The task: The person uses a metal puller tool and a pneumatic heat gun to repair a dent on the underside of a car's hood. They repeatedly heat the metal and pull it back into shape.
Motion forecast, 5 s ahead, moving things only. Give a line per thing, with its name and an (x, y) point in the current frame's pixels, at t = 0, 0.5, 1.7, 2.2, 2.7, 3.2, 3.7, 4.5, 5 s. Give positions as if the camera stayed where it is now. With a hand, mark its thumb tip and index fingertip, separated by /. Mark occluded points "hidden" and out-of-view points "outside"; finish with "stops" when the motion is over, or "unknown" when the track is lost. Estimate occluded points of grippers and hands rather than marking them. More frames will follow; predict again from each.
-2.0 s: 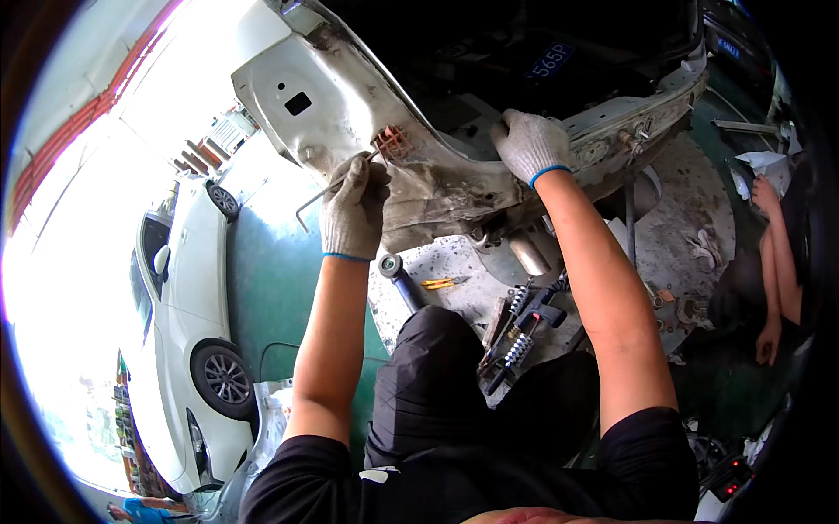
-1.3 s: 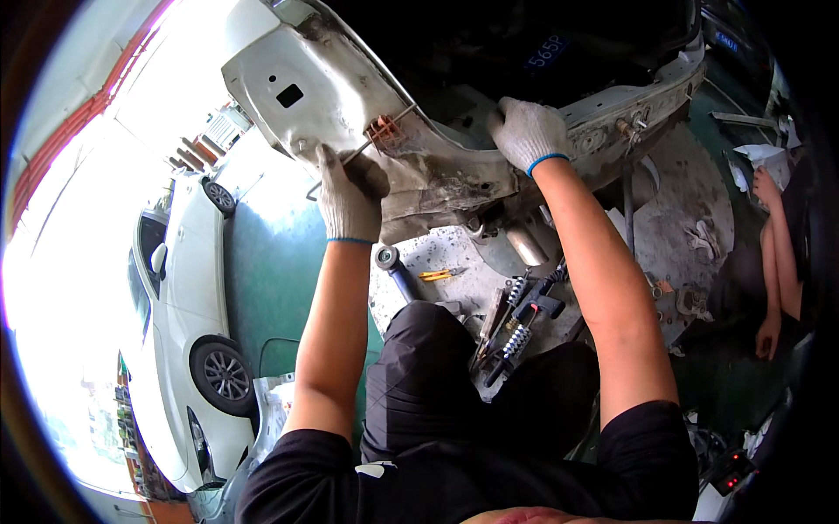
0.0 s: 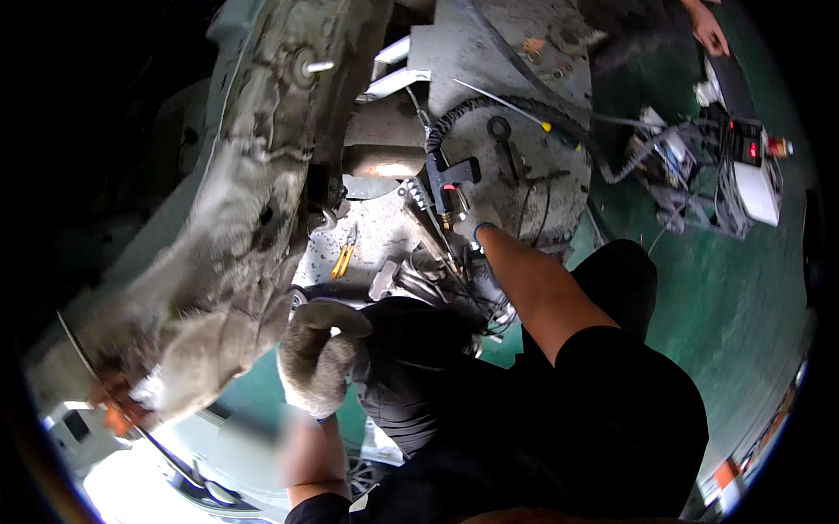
slide hammer puller with hook: (454, 223) (470, 318) outside outside outside outside outside outside outside
left hand: (353, 343)/(347, 322) (348, 423)/(358, 420) (245, 367)/(272, 375) (299, 377)/(330, 399) (109, 407)/(121, 471) (118, 413)/(119, 446) (111, 363)/(121, 341) (134, 357)/(141, 326) (130, 357)/(152, 396)
right hand: (456, 225)/(472, 202) (456, 296)/(462, 299) unknown

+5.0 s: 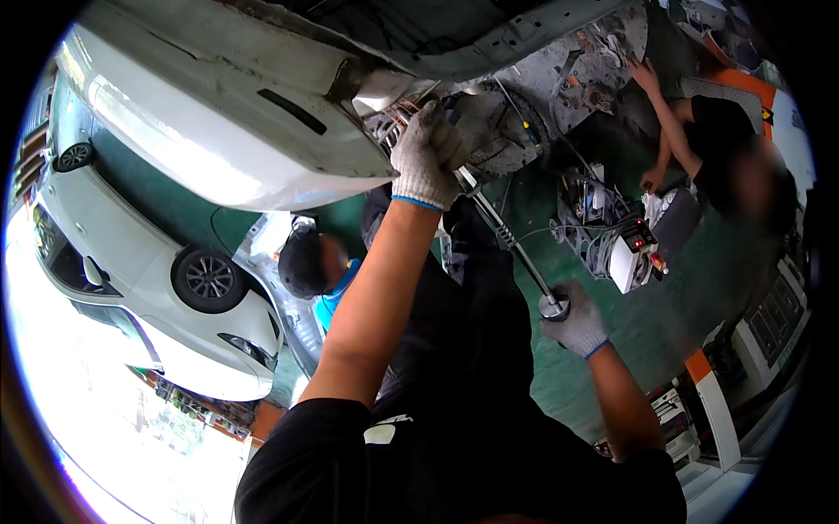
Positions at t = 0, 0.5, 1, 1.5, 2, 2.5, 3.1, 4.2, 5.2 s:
L-shaped metal rod: (386, 129) (386, 129) (386, 129) (386, 129) (386, 129) (386, 129) (386, 129) (386, 129) (346, 162)
slide hammer puller with hook: (499, 228) (494, 215) (492, 215) (504, 212) (502, 212) (487, 207) (481, 213) (481, 216) (510, 209)
triangular copper pull tab: hidden hidden hidden hidden hidden (390, 110) (390, 110) (390, 110) (370, 128)
triangular copper pull tab: hidden hidden hidden hidden hidden (384, 119) (384, 119) hidden (344, 171)
left hand: (432, 104)/(433, 122) (429, 100)/(425, 126) (429, 102)/(424, 126) (435, 106)/(432, 128) (433, 106)/(431, 134) (429, 102)/(422, 139) (431, 96)/(421, 143) (386, 119)/(433, 100) (373, 121)/(400, 111)
right hand: (543, 319)/(558, 290) (543, 301)/(555, 268) (520, 279)/(526, 237) (560, 302)/(569, 268) (565, 309)/(575, 278) (526, 271)/(530, 232) (510, 268)/(517, 223) (547, 315)/(552, 284) (534, 298)/(537, 274)

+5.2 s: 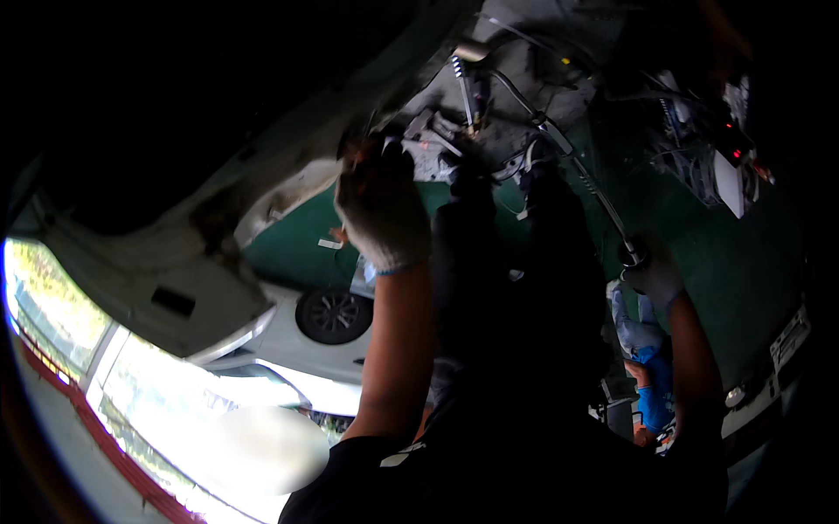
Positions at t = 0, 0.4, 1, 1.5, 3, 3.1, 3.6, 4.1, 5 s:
L-shaped metal rod: (338, 225) (349, 202) (350, 166) (357, 148) (359, 192) (359, 196) (355, 176) (358, 176) (415, 154)
slide hammer puller with hook: (581, 170) (560, 140) (502, 55) (474, 78) stops
triangular copper pull tab: (348, 180) (344, 192) (345, 179) (352, 153) (363, 233) (361, 231) (371, 234) (364, 254) (372, 212)
triangular copper pull tab: (340, 236) (341, 227) (343, 212) hidden (362, 234) (360, 233) (366, 234) (361, 258) hidden
left hand: (344, 173)/(365, 148) (348, 166)/(367, 135) (343, 159)/(359, 127) (355, 140)/(359, 107) (403, 241)/(344, 194) (397, 247)/(342, 195) (365, 252)/(356, 219) (355, 272)/(355, 252) (366, 214)/(376, 214)
right hand: (633, 272)/(631, 241) (603, 197)/(605, 177) (547, 102)/(554, 97) (518, 63)/(514, 49) (372, 153)/(355, 157) (371, 155)/(354, 156) (372, 137)/(351, 153) (380, 138)/(358, 155) (402, 80)/(403, 67)

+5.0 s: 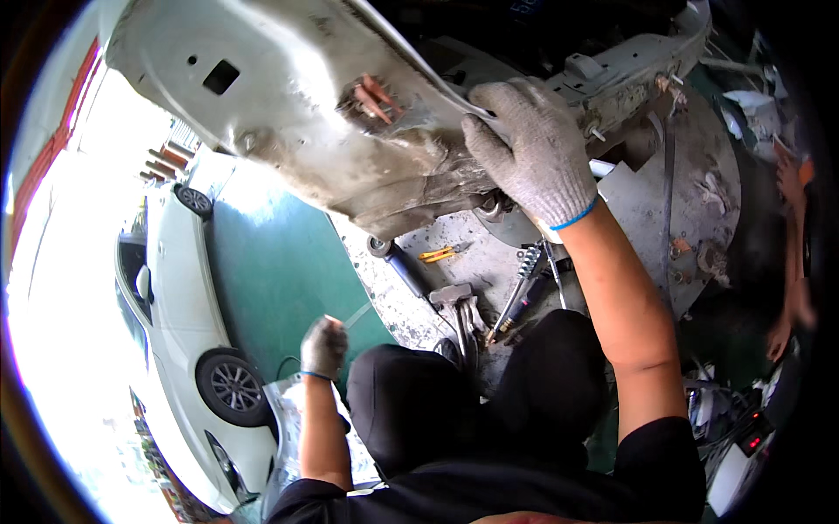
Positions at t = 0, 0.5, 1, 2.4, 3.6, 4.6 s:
L-shaped metal rod: (421, 307) (433, 328) (436, 330) hidden hidden hidden
slide hammer puller with hook: (556, 278) (556, 278) (556, 278) (556, 278) (581, 266) (653, 252)
triangular copper pull tab: (332, 321) hidden hidden hidden (339, 143) (374, 162)
left hand: (324, 317)/(332, 327) (405, 325)/(408, 326) (397, 324)/(398, 325) (328, 151)/(330, 143) (341, 162)/(355, 136) (356, 166)/(369, 143)
right hand: (476, 117)/(487, 103) (479, 120)/(488, 112) (485, 119)/(485, 101) (582, 336)/(590, 332) (551, 268)/(562, 278) (540, 299)/(554, 294)

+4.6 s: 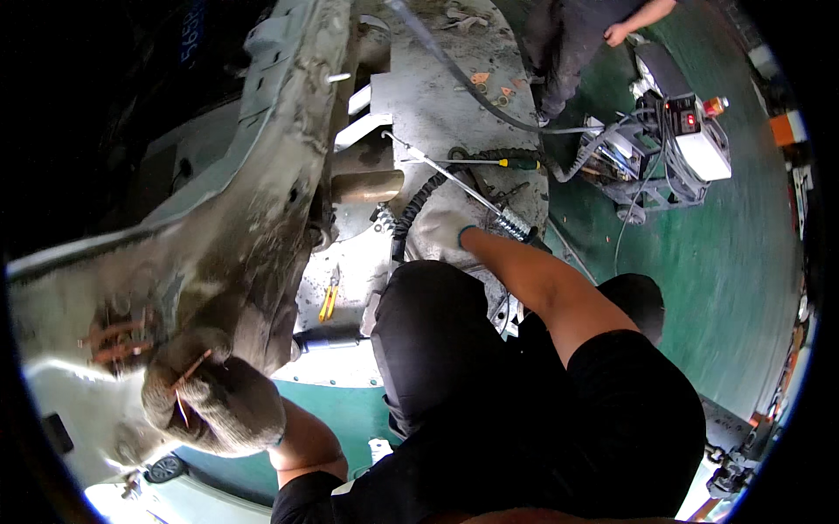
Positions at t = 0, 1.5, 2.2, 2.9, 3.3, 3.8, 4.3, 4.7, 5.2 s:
black welding gun with brass tip: (399, 249) (399, 249) (395, 253) (429, 176) (506, 141) (613, 181) (385, 369) (357, 428) (372, 408)
triangular copper pull tab: (193, 368) (167, 435) (172, 419) (209, 323) (183, 345) (159, 331) (139, 353) (147, 310) (148, 315)
triangular copper pull tab: (182, 409) hidden hidden (194, 369) (181, 382) hidden hidden hidden hidden
screwdriver with green and yellow handle: (502, 162) (450, 146) (486, 145) hidden hidden hidden hidden hidden hidden
left hand: (189, 394)/(170, 357) (166, 422)/(139, 416) (171, 419)/(138, 414) (206, 350)/(188, 321) (185, 372)/(162, 329) (154, 352)/(151, 312) (140, 382)/(136, 329) (154, 352)/(144, 283) (156, 355)/(144, 289)
right hand: (421, 238)/(425, 222) (452, 151)/(448, 146) (388, 281)/(401, 282) (455, 191)/(446, 184) (530, 170)/(502, 136) (544, 228)/(533, 141) (426, 314)/(388, 243) (420, 337)/(380, 277) (431, 334)/(401, 256)

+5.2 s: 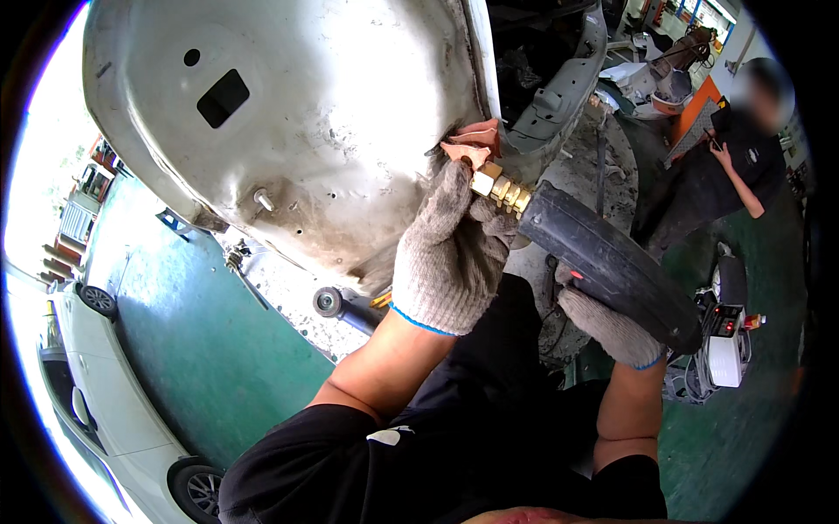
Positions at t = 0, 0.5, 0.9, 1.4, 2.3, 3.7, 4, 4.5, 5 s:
black welding gun with brass tip: (606, 259) (608, 259) (613, 259) (605, 257) (593, 261) (586, 264) (583, 272) (607, 265) (605, 268)
triangular copper pull tab: hidden hidden hidden hidden hidden hidden hidden (475, 285) (452, 222)
left hand: (455, 172)/(463, 143) (457, 175)/(466, 149) (461, 169)/(476, 157) (449, 172)/(463, 155) (443, 173)/(472, 149) (419, 193)/(449, 156) (434, 183)/(454, 156) (476, 283)/(488, 272) (428, 217)/(452, 200)
right hand: (573, 299)/(583, 251) (568, 303)/(575, 259) (614, 289)/(581, 260) (567, 302)/(571, 249) (599, 290)/(581, 253) (559, 318)/(566, 257) (571, 300)/(569, 253) (593, 295)/(585, 254) (576, 304)/(571, 261)

